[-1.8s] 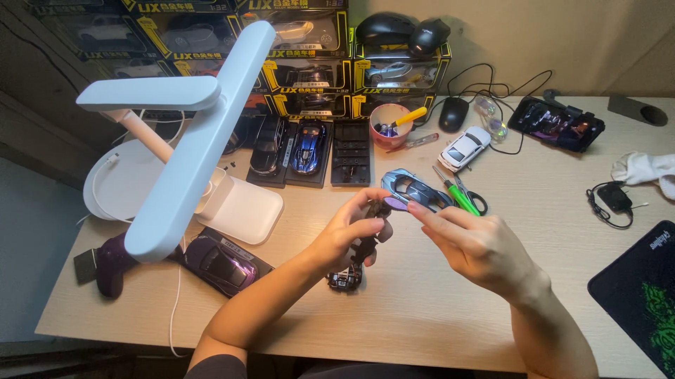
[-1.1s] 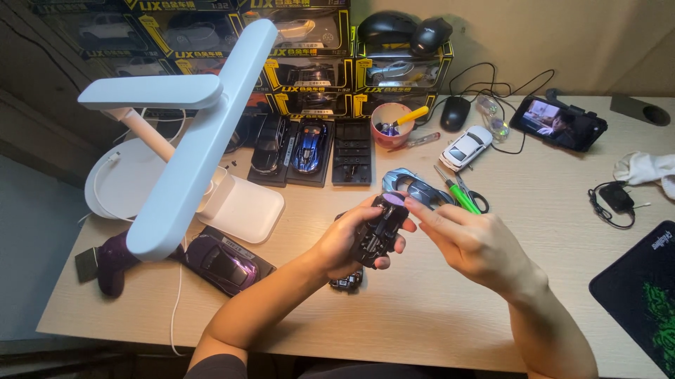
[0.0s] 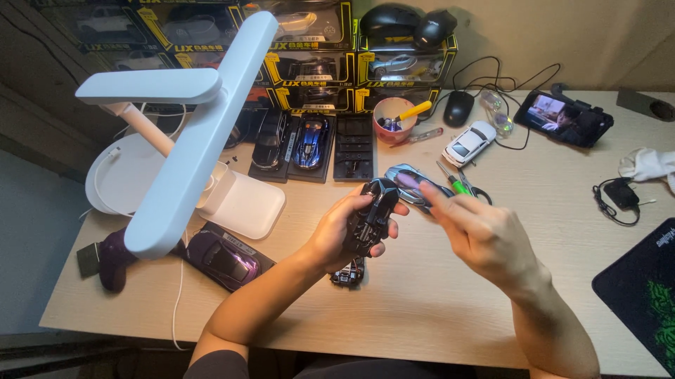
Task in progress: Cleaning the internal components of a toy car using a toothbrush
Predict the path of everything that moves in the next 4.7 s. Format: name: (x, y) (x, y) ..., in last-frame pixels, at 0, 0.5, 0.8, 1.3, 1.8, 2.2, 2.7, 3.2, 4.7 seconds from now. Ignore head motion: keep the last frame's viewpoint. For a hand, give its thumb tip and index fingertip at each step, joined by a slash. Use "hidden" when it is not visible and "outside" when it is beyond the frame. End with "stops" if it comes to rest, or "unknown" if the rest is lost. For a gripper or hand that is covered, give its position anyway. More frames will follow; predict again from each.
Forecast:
purple and black toothbrush: (424, 188) (429, 186) (422, 195) (424, 189) (404, 223) (406, 217) (407, 222) (396, 227) (394, 235)
left hand: (372, 198)/(395, 187) (369, 195)/(393, 182) (369, 196)/(394, 183) (369, 195)/(392, 182) (368, 180)/(393, 187) (366, 183)/(390, 194) (370, 185)/(394, 192) (357, 186)/(397, 201) (345, 175)/(386, 186)
right hand: (441, 210)/(421, 190) (444, 206)/(423, 186) (439, 214)/(419, 197) (442, 209)/(422, 190) (415, 233)/(393, 219) (417, 234)/(396, 216) (411, 243)/(390, 222) (404, 243)/(384, 225) (412, 244)/(391, 239)

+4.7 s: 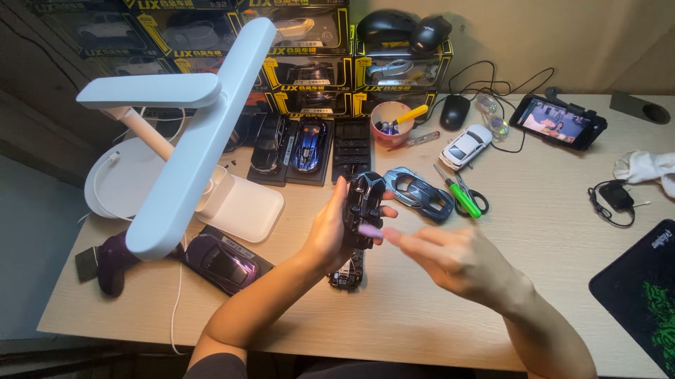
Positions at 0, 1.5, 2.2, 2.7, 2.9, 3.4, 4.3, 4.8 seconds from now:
purple and black toothbrush: (390, 237) (431, 227) (410, 227) (420, 243) stops
black toy car interior piece: (363, 210) (340, 187) (342, 242) (346, 251) (345, 253) (344, 254) (345, 248) (345, 247)
left hand: (342, 178)/(383, 189) (329, 162)/(347, 161) (336, 222)/(336, 221) (345, 237)/(341, 232) (348, 236)/(345, 231) (342, 245)/(333, 247) (336, 235)/(330, 246) (335, 233)/(331, 243)
right hand: (409, 246)/(388, 241) (434, 236)/(435, 233) (425, 230)/(421, 230) (375, 250)/(376, 239) (364, 249)/(370, 255) (356, 245)/(364, 245) stops

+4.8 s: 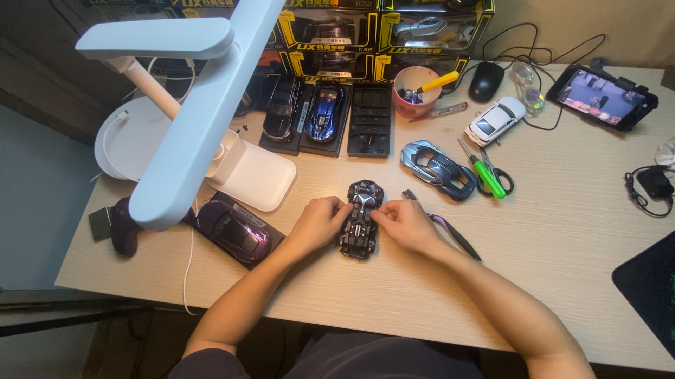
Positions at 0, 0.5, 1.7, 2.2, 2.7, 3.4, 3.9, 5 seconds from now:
left hand: (351, 206)/(346, 216) (355, 206)/(350, 205) (360, 211)/(360, 206) (363, 211)/(365, 208) (365, 215)/(366, 212) (366, 212)/(367, 208) (365, 218)/(366, 214) (372, 228)/(368, 203)

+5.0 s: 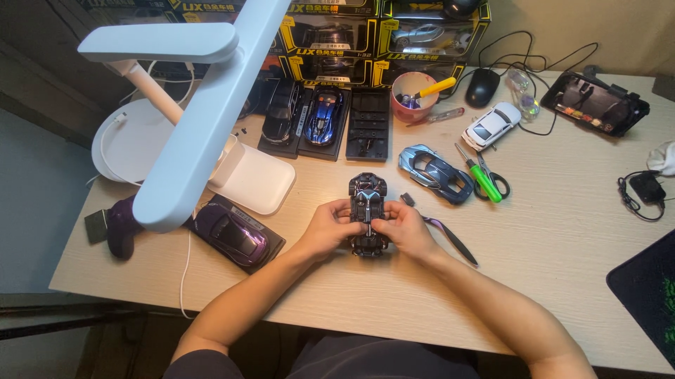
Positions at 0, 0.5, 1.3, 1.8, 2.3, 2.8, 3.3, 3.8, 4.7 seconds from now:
metallic blue toy car body shell: (436, 175) (436, 175) (436, 175) (436, 175) (436, 175) (436, 175) (432, 170) (433, 167) (415, 156)
left hand: (371, 231)/(367, 206) (370, 213)/(368, 204) (377, 225)/(374, 211) (364, 216)/(366, 216) (364, 223)/(360, 225) (355, 213)/(352, 218) (354, 210)/(351, 212) (350, 210)/(349, 207) (435, 183)/(425, 133)
right hand: (367, 224)/(369, 214) (370, 222)/(371, 207) (371, 216)/(373, 214) (372, 216)/(379, 223) (371, 224)/(373, 228) (378, 216)/(379, 217) (433, 185)/(446, 157) (432, 186)/(446, 157) (458, 173)/(482, 129)

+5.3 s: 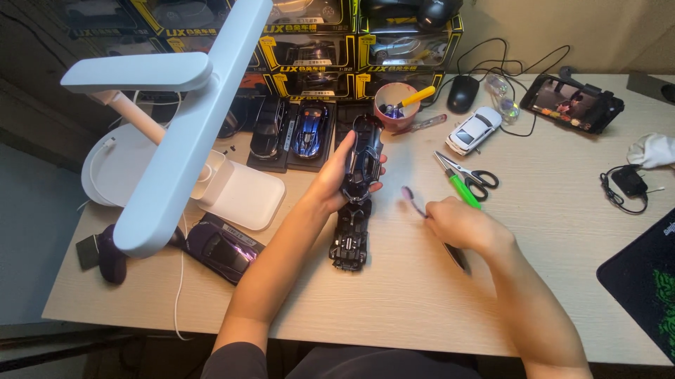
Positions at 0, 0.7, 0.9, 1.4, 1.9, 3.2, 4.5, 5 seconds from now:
purple and black toothbrush: (428, 219) (406, 178) (404, 180) (401, 208) (403, 198) (413, 180) (406, 199) (407, 202)
metallic blue toy car body shell: (363, 159) (380, 165) (380, 167) (379, 165) (385, 169) (389, 171) stops
left hand: (353, 131)/(380, 152) (379, 145)/(389, 159) (381, 148)/(390, 162) (379, 146)/(391, 162) (384, 150)/(395, 165) (388, 154)/(397, 168) stops
right hand: (428, 220)/(434, 224) (425, 191)/(401, 177) (427, 196)/(401, 181) (423, 213)/(397, 207) (422, 208)/(400, 198) (431, 193)/(409, 180) (425, 208)/(401, 199) (430, 211)/(404, 202)

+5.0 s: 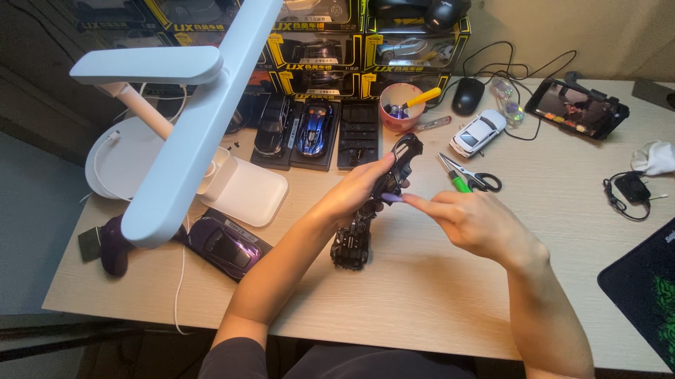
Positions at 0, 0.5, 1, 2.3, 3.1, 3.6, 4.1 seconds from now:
purple and black toothbrush: (410, 201) (432, 176) (435, 181) (406, 188) (393, 200) (389, 207) (399, 196)
metallic blue toy car body shell: (393, 173) (389, 177) (391, 175) (351, 148) (342, 146) stops
left hand: (396, 155)/(403, 170) (388, 150)/(409, 161) (383, 142)/(415, 164) (306, 138)/(364, 131) (300, 136)/(357, 126) stops
right hand: (433, 211)/(407, 202) (450, 190)/(431, 179) (456, 199)/(433, 176) (418, 206)/(404, 192) (411, 220)/(392, 204) (404, 227)/(386, 212) (411, 218)/(396, 202)

